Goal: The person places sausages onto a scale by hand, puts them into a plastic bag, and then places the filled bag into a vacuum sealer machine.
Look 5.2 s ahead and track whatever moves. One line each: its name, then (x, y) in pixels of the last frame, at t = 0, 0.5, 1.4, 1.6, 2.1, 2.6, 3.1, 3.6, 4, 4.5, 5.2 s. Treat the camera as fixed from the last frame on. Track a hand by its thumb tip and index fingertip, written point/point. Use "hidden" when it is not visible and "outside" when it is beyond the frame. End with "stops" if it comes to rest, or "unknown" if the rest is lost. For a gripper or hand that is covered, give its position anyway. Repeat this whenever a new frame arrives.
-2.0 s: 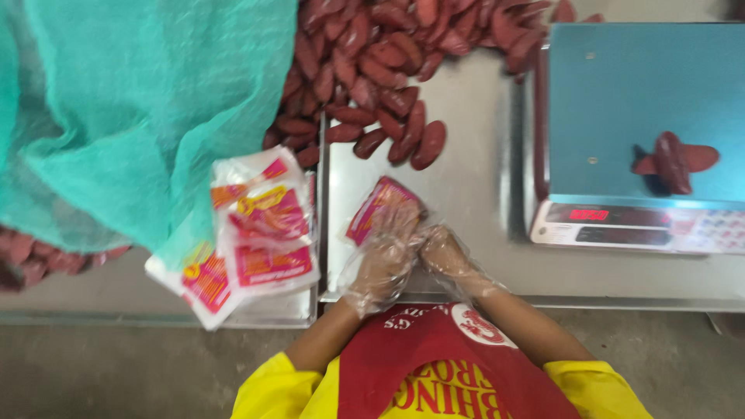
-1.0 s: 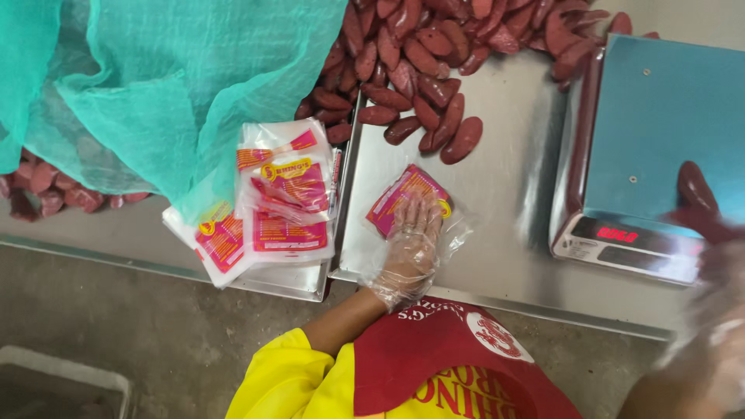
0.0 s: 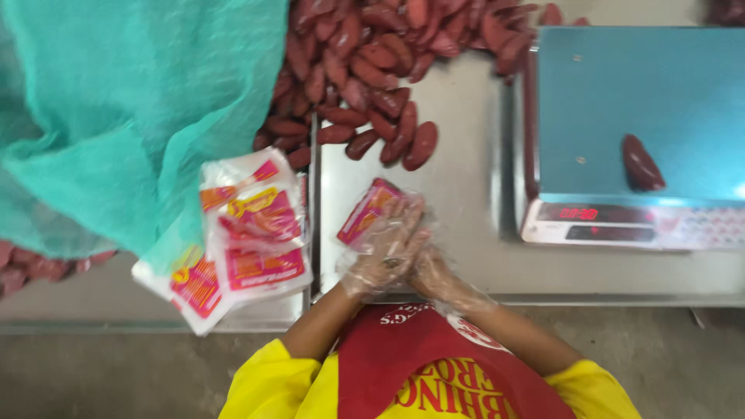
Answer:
printed plastic bag of sausages: (380, 221) (402, 215) (408, 225) (388, 219) (384, 222) (387, 228) (399, 245) (440, 286) (433, 243) (427, 253) outside
single red sausage: (641, 163) (641, 163) (641, 163) (592, 175) hidden hidden hidden hidden hidden hidden hidden
left hand: (424, 237)/(419, 200) (440, 241)/(427, 201) (393, 206)/(399, 182) (446, 257)/(411, 199) (419, 253)/(430, 225) (427, 246)/(428, 210) (421, 199)/(424, 195) (423, 251)/(432, 224) (426, 263)/(433, 217) (410, 258)/(409, 254) (561, 272)/(580, 277)
right hand: (392, 263)/(388, 251) (400, 260)/(395, 258) (617, 152)/(640, 135) (561, 210)/(593, 166) (430, 256)/(418, 234) (426, 243)/(421, 235) (407, 264)/(405, 269) (463, 201)/(475, 179) (439, 257)/(442, 214) (438, 261)/(441, 264) (640, 417)/outside

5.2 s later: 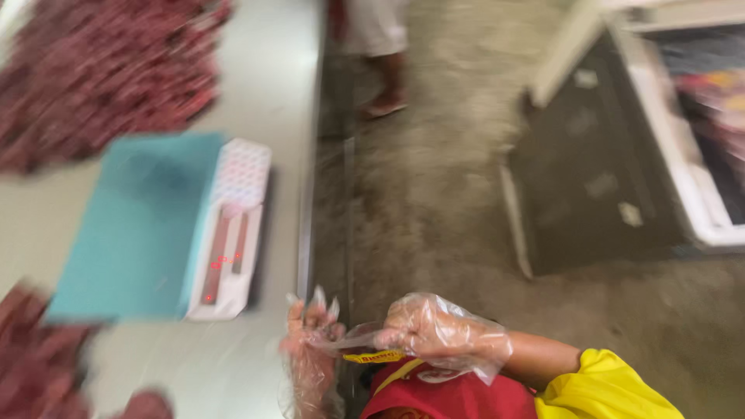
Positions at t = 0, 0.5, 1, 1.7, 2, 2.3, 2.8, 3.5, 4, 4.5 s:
printed plastic bag of sausages: (372, 347) (671, 307) outside outside outside outside outside stops
printed plastic bag of sausages: hidden (730, 78) (730, 78) (730, 78) (730, 78) (730, 78) (730, 78) (685, 93) (684, 72) outside
left hand: (293, 327)/(302, 308) (651, 305)/(660, 267) outside outside outside outside (663, 118)/(654, 114) (630, 137)/(645, 131) (584, 99)/(573, 101) (622, 91)/(619, 92)
right hand: (383, 335)/(409, 339) outside/(742, 314) outside outside outside outside outside (683, 137)/(665, 117) (699, 117)/(698, 101) outside

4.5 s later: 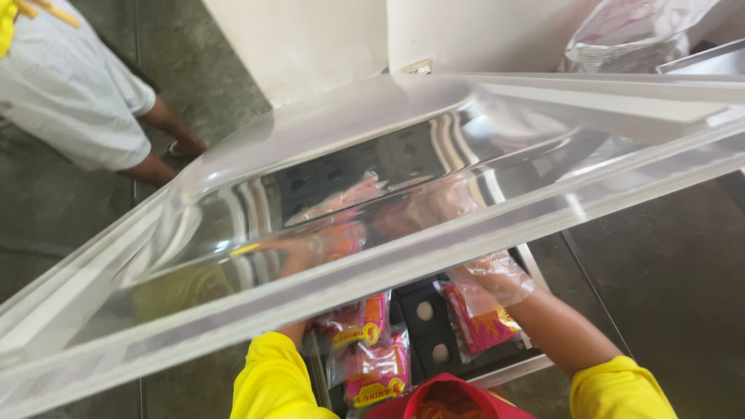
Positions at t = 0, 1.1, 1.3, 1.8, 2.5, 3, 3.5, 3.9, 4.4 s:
printed plastic bag of sausages: (407, 213) (269, 163) (265, 166) (433, 304) stops
printed plastic bag of sausages: (332, 242) (332, 242) (332, 242) (332, 242) (325, 348) (385, 341) (445, 322) (442, 301) (462, 316)
left hand: (339, 213)/(341, 207) (257, 207)/(255, 200) (266, 203)/(260, 199) (272, 212)/(269, 200) (279, 389)/(291, 362) (353, 311)/(357, 301) (401, 258)/(407, 247) (419, 272)/(425, 260) (281, 380)/(286, 357)
right hand: (434, 234)/(431, 210) (323, 211)/(321, 190) (315, 201)/(318, 180) (401, 231)/(399, 229) (352, 389)/(327, 380) (422, 346)/(422, 341) (494, 334)/(488, 310) (470, 299)/(468, 293) (462, 355)/(452, 339)

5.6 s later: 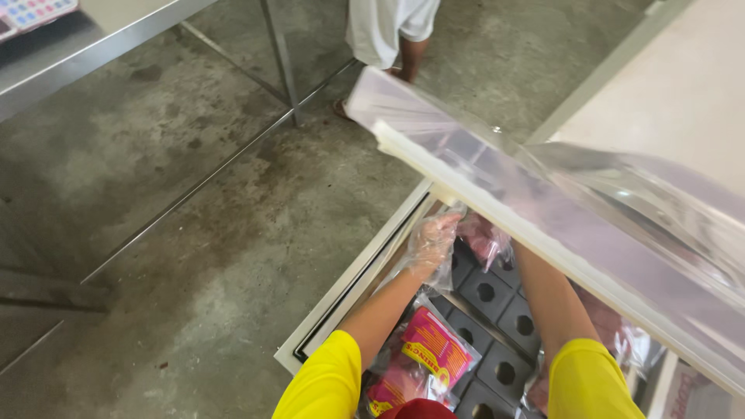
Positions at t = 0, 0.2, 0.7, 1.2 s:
printed plastic bag of sausages: (482, 236) (487, 213) (485, 188) (484, 200)
left hand: (451, 224)/(454, 213) (461, 204)/(463, 200) (452, 190)/(452, 187) (447, 212)/(446, 210)
right hand: (523, 160)/(527, 158) (497, 154)/(501, 150) (473, 139)/(475, 134) (468, 147)/(469, 140)

